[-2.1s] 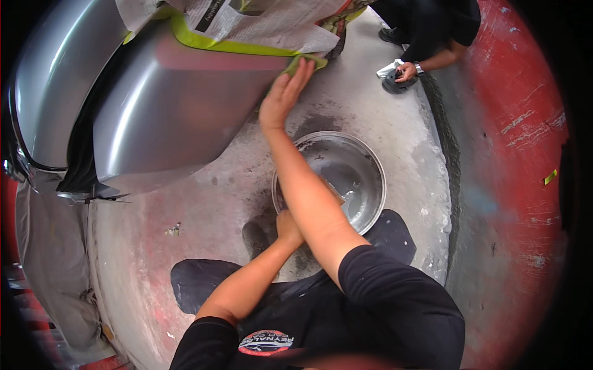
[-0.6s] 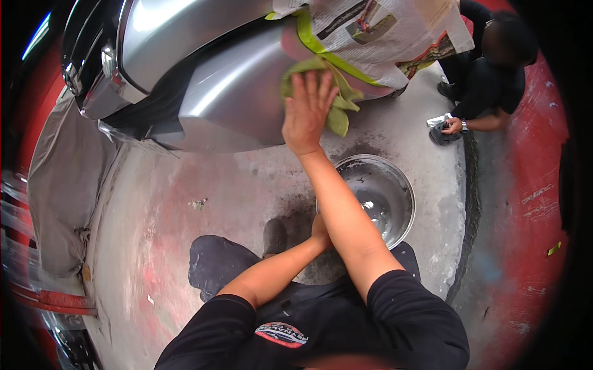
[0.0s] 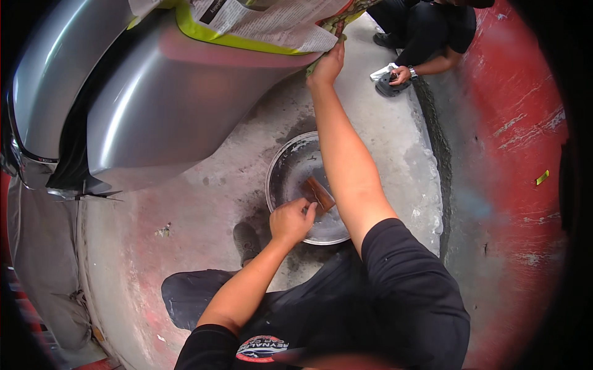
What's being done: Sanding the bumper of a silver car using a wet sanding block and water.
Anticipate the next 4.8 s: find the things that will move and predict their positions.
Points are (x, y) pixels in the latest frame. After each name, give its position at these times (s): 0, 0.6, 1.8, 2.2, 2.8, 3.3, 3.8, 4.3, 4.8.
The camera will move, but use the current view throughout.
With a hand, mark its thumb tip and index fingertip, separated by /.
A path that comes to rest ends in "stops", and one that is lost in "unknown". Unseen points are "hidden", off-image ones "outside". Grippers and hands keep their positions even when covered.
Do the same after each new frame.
green microfiber cloth: (313, 68) (306, 69) (284, 88) (278, 91) (218, 74) (262, 100) (267, 98) (296, 92) (297, 84)
left hand: (313, 206)/(305, 211) (308, 208)/(301, 213) (306, 209)/(298, 207) (311, 210)/(302, 211) (305, 214)/(293, 201) (308, 208)/(300, 213) (304, 213)/(293, 206) (307, 210)/(299, 214) (307, 211)/(299, 214)
right hand: (331, 45)/(334, 37) (315, 47)/(330, 38) (244, 79)/(244, 57) (278, 78)/(275, 63) (189, 88)/(179, 66) (229, 104)/(253, 74) (295, 69)/(310, 60) (320, 46)/(333, 37) (333, 38)/(331, 28)

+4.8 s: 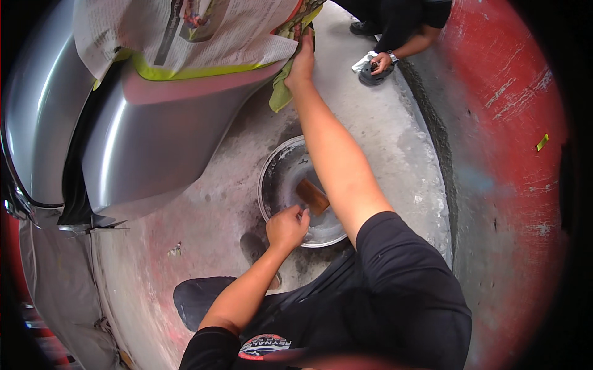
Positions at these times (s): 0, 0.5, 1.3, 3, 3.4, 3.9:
green microfiber cloth: (283, 89) (266, 102) (205, 187) (459, 87) (370, 177) (363, 195)
left hand: (309, 213)/(301, 217) (311, 212)/(304, 217) (317, 207)/(311, 211) (320, 203)/(312, 208) (319, 208)/(313, 214) (312, 208)/(304, 213)
right hand: (310, 36)/(307, 27) (302, 58)/(286, 49) (235, 139)/(226, 133) (456, 108)/(453, 81) (358, 187)/(358, 166) (350, 149)/(364, 123)

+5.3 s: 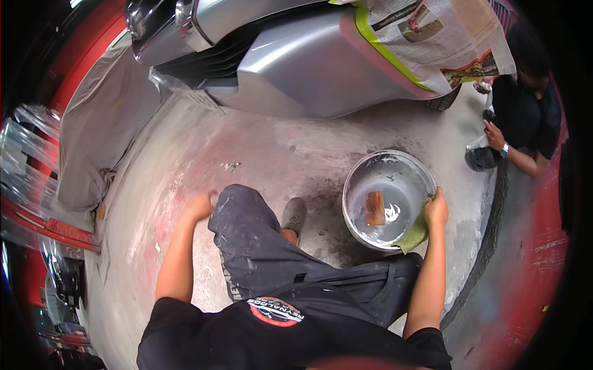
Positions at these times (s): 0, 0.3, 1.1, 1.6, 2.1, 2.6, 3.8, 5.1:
green microfiber cloth: (416, 229) (412, 227) (411, 230) (408, 237) (403, 232) (404, 233) (401, 232) (420, 239)
left hand: (218, 208)/(214, 194) (265, 202)/(267, 180) (375, 217)/(375, 203) (376, 220)/(370, 213) (366, 219)/(363, 211) (368, 218)/(366, 210) (366, 207)/(358, 207) (377, 216)/(374, 212)
right hand: (429, 201)/(436, 188) (426, 197)/(432, 185) (425, 198)/(430, 188) (425, 202)/(431, 197) (420, 197)/(423, 195) (420, 197)/(423, 196) (418, 195)/(421, 193) (430, 205)/(436, 202)

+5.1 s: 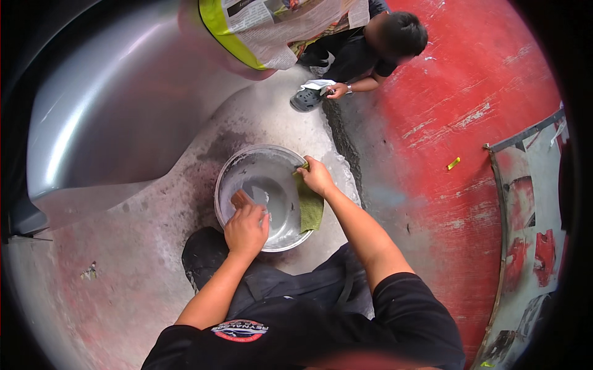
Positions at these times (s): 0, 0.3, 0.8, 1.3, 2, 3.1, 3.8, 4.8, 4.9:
green microfiber cloth: (309, 203) (310, 204) (311, 206) (305, 208) (294, 208) (303, 206) (298, 209) stops
left hand: (267, 219)/(261, 217) (266, 218)/(255, 207) (268, 218)/(260, 216) (268, 219)/(259, 215) (174, 297)/(166, 286) (235, 184)/(212, 156) (228, 182)/(210, 158) (208, 305)/(201, 309) (202, 319)/(195, 323)
right hand: (298, 170)/(302, 164) (300, 171)/(305, 163) (300, 171)/(306, 164) (295, 172)/(299, 166) (284, 169)/(288, 164) (295, 169)/(297, 163) (289, 169)/(293, 164) stops

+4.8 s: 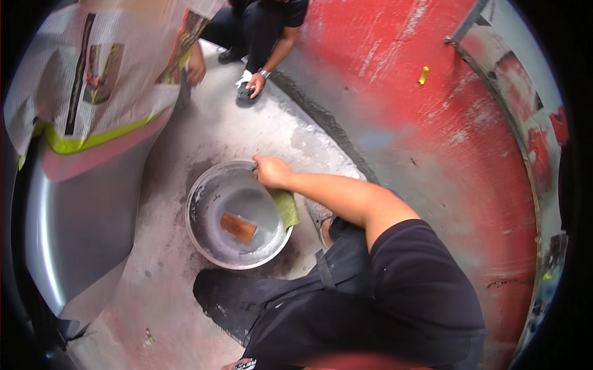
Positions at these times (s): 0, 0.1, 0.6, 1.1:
left hand: (237, 328)/(232, 334) (239, 342)/(234, 347) (238, 354)/(234, 355) (227, 341)/(220, 341)

